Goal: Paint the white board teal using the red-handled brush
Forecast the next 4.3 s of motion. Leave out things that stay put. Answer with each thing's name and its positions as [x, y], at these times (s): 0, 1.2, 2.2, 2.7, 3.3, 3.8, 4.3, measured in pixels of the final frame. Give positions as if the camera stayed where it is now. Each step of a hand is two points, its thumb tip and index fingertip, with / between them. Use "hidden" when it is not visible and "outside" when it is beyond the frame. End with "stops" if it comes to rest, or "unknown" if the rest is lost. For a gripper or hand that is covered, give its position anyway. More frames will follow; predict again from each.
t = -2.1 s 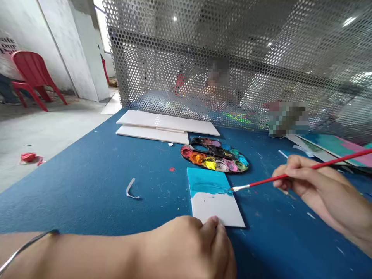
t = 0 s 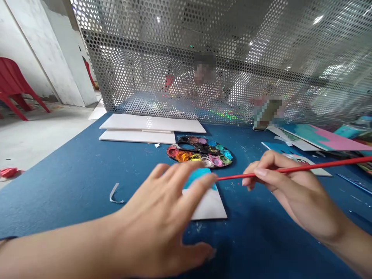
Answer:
red-handled paintbrush: [288, 170] [275, 174] [278, 173] [279, 165] [283, 164] [291, 163] [268, 177]
small white board partly painted teal: [207, 197] [199, 192] stops
left hand: [206, 234]/[213, 175] [180, 222]/[178, 161] [182, 222]/[175, 158] [179, 221]/[174, 160] [176, 220]/[175, 161] [176, 220]/[176, 161] [178, 226]/[179, 165]
right hand: [250, 164]/[256, 180] [239, 166]/[237, 181] [253, 165]/[259, 184] [247, 162]/[253, 175] [250, 166]/[262, 178] [261, 160]/[279, 175] [230, 175]/[235, 189]

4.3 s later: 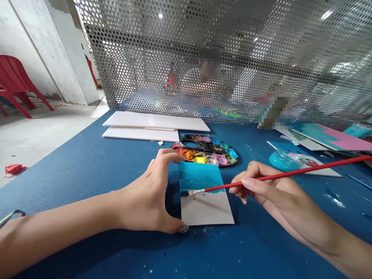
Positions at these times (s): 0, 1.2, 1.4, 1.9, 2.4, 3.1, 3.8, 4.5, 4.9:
red-handled paintbrush: [279, 176] [278, 174] [279, 174] [286, 171] [295, 168] [298, 175] [302, 170] [301, 167] [300, 167]
small white board partly painted teal: [204, 191] [205, 194] [205, 194] [205, 194] [205, 195] [207, 202] stops
left hand: [182, 225]/[183, 163] [181, 227]/[186, 165] [182, 227]/[185, 164] [181, 228]/[185, 164] [179, 225]/[182, 162] [180, 237]/[183, 169] [179, 236]/[185, 170] [182, 243]/[184, 173] [179, 238]/[183, 173]
right hand: [237, 174]/[242, 188] [241, 166]/[256, 185] [244, 168]/[256, 187] [255, 167]/[271, 183] [269, 160]/[292, 175] [275, 158]/[299, 179] [273, 158]/[297, 177] [277, 159]/[301, 174] [269, 160]/[290, 175]

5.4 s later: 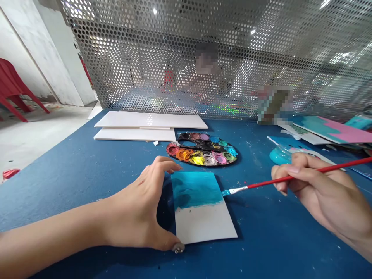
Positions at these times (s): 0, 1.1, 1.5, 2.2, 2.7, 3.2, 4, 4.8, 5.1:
red-handled paintbrush: [302, 175] [306, 176] [302, 177] [298, 175] [277, 190] [279, 189] [282, 188] [300, 185] [303, 186]
left hand: [175, 242]/[178, 177] [178, 246]/[177, 176] [177, 241]/[176, 173] [177, 239]/[176, 174] [177, 252]/[180, 175] [176, 250]/[180, 177] [178, 249]/[180, 176] [177, 249]/[179, 176] [176, 246]/[178, 175]
right hand: [273, 164]/[300, 183] [276, 165]/[302, 184] [275, 165]/[297, 182] [275, 168]/[282, 180] [247, 186]/[254, 200] [249, 187]/[257, 203] [253, 184]/[260, 202] [270, 177]/[288, 198] [277, 178]/[295, 198]

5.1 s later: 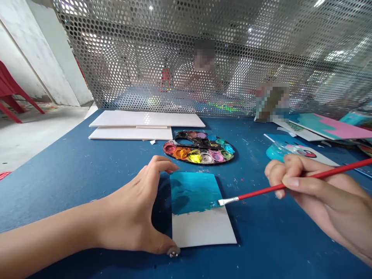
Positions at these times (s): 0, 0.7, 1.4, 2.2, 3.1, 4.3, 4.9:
red-handled paintbrush: [299, 182] [295, 185] [292, 187] [284, 194] [297, 187] [291, 190] [298, 189]

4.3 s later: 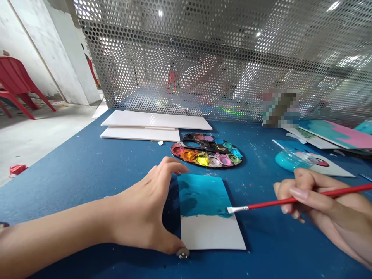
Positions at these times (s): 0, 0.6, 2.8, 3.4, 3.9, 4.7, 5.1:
red-handled paintbrush: [305, 198] [312, 198] [303, 190] [279, 173] [302, 188] [300, 196] [272, 169]
small white board partly painted teal: [209, 210] [209, 210] [211, 219] [212, 220] stops
left hand: [180, 252]/[185, 177] [181, 252]/[185, 176] [179, 261]/[189, 179] [179, 271]/[188, 179] [183, 268]/[190, 181] [183, 265]/[189, 179] [186, 271]/[189, 180]
right hand: [283, 183]/[306, 205] [296, 181]/[321, 207] [292, 174]/[312, 196] [244, 169]/[259, 187] [285, 171]/[305, 191] [292, 173]/[312, 196] [236, 164]/[250, 181]

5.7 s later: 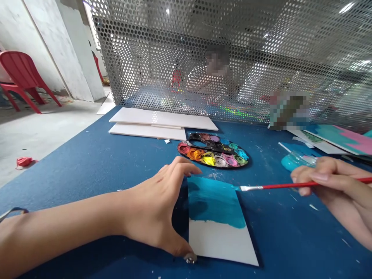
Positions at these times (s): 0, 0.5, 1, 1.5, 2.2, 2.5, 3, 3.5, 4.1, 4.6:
red-handled paintbrush: [308, 184] [285, 164] [298, 165] [281, 157] [310, 181] [299, 178] [307, 180] [313, 181] [315, 183] [320, 186]
left hand: [190, 263]/[196, 178] [191, 264]/[198, 176] [191, 262]/[196, 179] [196, 259]/[196, 178] [186, 259]/[196, 177] [184, 260]/[196, 178] [185, 260]/[197, 178] [184, 256]/[195, 177] [184, 254]/[195, 177] [183, 258]/[195, 177]
right hand: [296, 169]/[313, 188] [247, 160]/[264, 178] [268, 157]/[283, 175] [236, 155]/[249, 170] [302, 170]/[313, 186] [272, 169]/[282, 186] [285, 164]/[301, 187] [295, 168]/[316, 189] [292, 170]/[312, 190] [296, 172]/[321, 193]

